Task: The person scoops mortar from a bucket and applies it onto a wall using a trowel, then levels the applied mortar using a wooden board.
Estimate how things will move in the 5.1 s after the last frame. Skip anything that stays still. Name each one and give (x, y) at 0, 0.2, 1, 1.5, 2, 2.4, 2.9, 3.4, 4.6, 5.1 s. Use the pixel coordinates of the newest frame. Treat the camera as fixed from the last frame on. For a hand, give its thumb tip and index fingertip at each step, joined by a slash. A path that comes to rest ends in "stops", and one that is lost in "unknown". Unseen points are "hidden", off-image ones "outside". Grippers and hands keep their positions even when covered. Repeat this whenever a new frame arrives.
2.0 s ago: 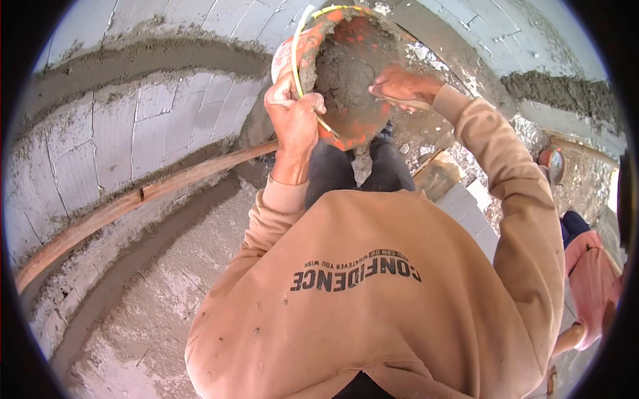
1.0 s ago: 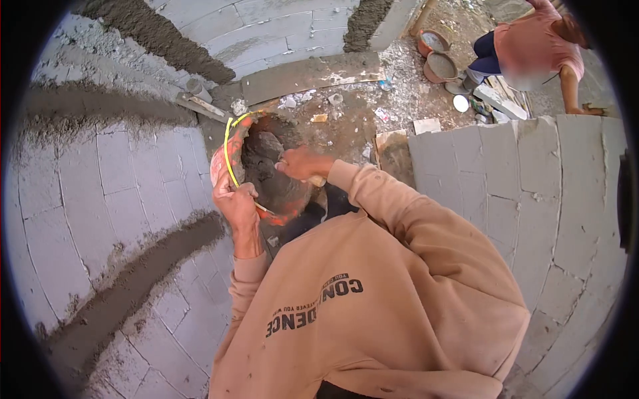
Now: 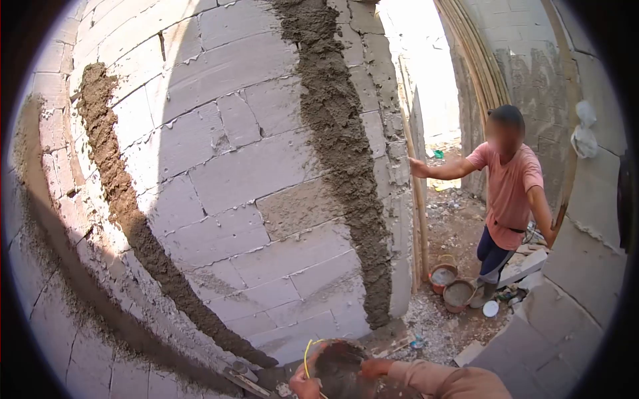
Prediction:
orange bucket with yellow handle: (334, 369) (334, 366) (323, 381) (312, 378) (303, 373) (289, 366) (290, 360) (283, 356) (276, 368) (278, 364)
trowel with wooden handle: outside (353, 387) (351, 382) outside (350, 358) (408, 288) (324, 264) (289, 385) (316, 270) (290, 378)
left hand: (315, 375)/(313, 364) (317, 370)/(318, 353) (306, 383)/(308, 372) (291, 382)/(291, 367) (275, 374)/(275, 360) (260, 368)/(258, 357) (255, 359)/(255, 350) (267, 361)/(270, 352) (241, 359)/(243, 355) (258, 366)/(260, 352)
right hand: (352, 385)/(361, 385) (351, 379)/(358, 386) (344, 390)/(353, 394) outside (351, 369)/(346, 366) (386, 283)/(393, 284) (313, 282)/(318, 278) (293, 388)/(290, 390) (315, 289)/(318, 284) (290, 387)/(294, 390)

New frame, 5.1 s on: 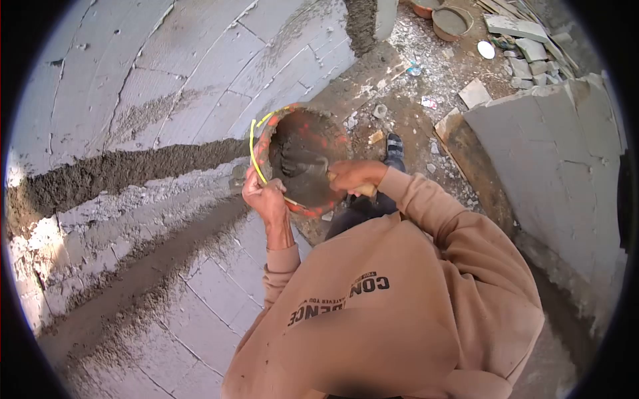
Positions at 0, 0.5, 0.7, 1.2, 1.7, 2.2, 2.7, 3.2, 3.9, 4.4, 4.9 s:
orange bucket with yellow handle: (302, 160) (327, 153) (331, 143) (291, 136) (293, 133) (319, 133) (327, 152) (308, 134) (310, 115) (305, 126) (281, 165)
trowel with wooden handle: (326, 170) (342, 180) (355, 136) (474, 37) outside (333, 132) (343, 177) (448, 64) (351, 45) (318, 106) (314, 159)
left hand: (277, 182)/(266, 159) (294, 171)/(287, 150) (290, 160)/(281, 139) (250, 163)/(247, 152) (252, 163)/(242, 151) (287, 155)/(284, 136) (294, 168)/(289, 152) (269, 161)/(262, 144) (271, 132)/(264, 119) (267, 142)/(261, 136) (253, 174)/(241, 182)
right hand: (335, 185)/(340, 185) (361, 187)/(355, 190) (377, 151)/(368, 151) (451, 28)/(455, 29) (349, 17)/(347, 17) (348, 160)/(347, 156) (360, 187)/(356, 189) (439, 70)/(438, 68) (364, 65)/(361, 65) (335, 136)/(336, 122) (329, 176)/(332, 171)

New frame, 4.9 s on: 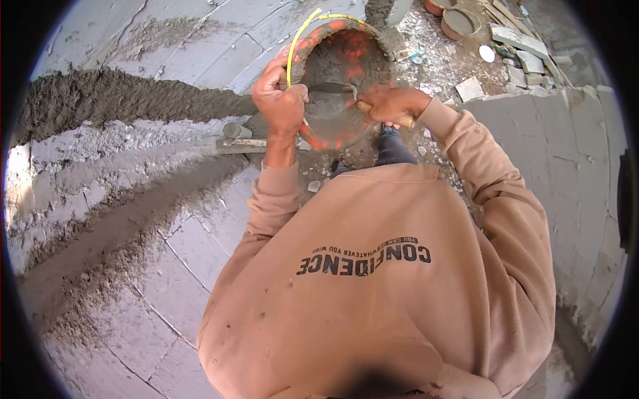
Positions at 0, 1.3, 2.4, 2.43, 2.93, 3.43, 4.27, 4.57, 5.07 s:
orange bucket with yellow handle: (334, 82) (304, 62) (358, 57) (356, 59) (372, 64) (328, 45) (284, 33) (289, 54) (297, 82)
trowel with wooden handle: (352, 94) (445, 35) (336, 103) (335, 104) (360, 106) outside hidden hidden (422, 31)
left hand: (297, 88)/(284, 92) (270, 58)/(266, 47) (355, 51)/(355, 46) (352, 54)/(351, 50) (380, 67)/(369, 66) (283, 54)/(283, 37) (278, 44)/(278, 39) unknown
right hand: (366, 112)/(367, 110) (474, 7)/(475, 7) (399, 89)/(397, 91) (398, 96)/(397, 98) (394, 110)/(394, 116) outside unknown

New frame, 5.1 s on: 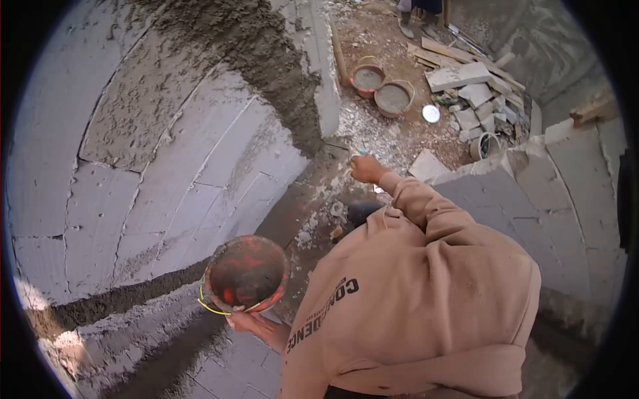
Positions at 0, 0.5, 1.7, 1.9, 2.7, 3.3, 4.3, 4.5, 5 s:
orange bucket with yellow handle: (247, 274) (281, 259) (464, 76) (447, 128) (447, 128) (447, 128) (447, 128) (447, 128) hidden
trowel with wooden handle: (349, 151) (421, 188) (397, 99) stops
left hand: (231, 308)/(229, 305) (252, 281)/(257, 281) (418, 87)/(414, 82) (352, 149)/(348, 147) (372, 374)/(373, 371) outside outside outside outside
right hand: (354, 171)/(354, 165) (419, 187)/(424, 190) (435, 173)/(433, 176) (422, 157)/(420, 157) (320, 258)/(321, 257) (289, 317)/(291, 316) (311, 335)/(308, 331) (284, 347)/(279, 344) outside

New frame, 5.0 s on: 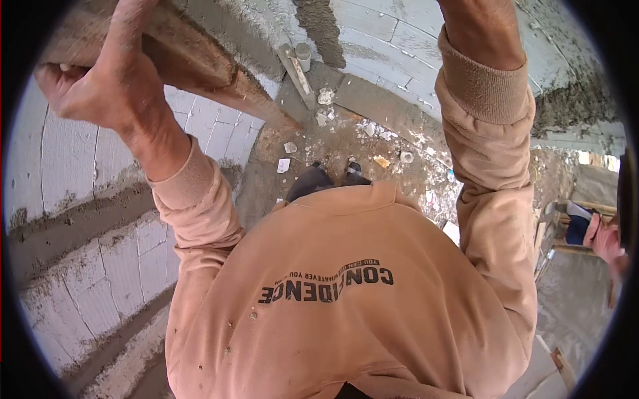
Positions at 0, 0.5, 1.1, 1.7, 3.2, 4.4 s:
long wooden board: (195, 62) outside outside outside hidden hidden

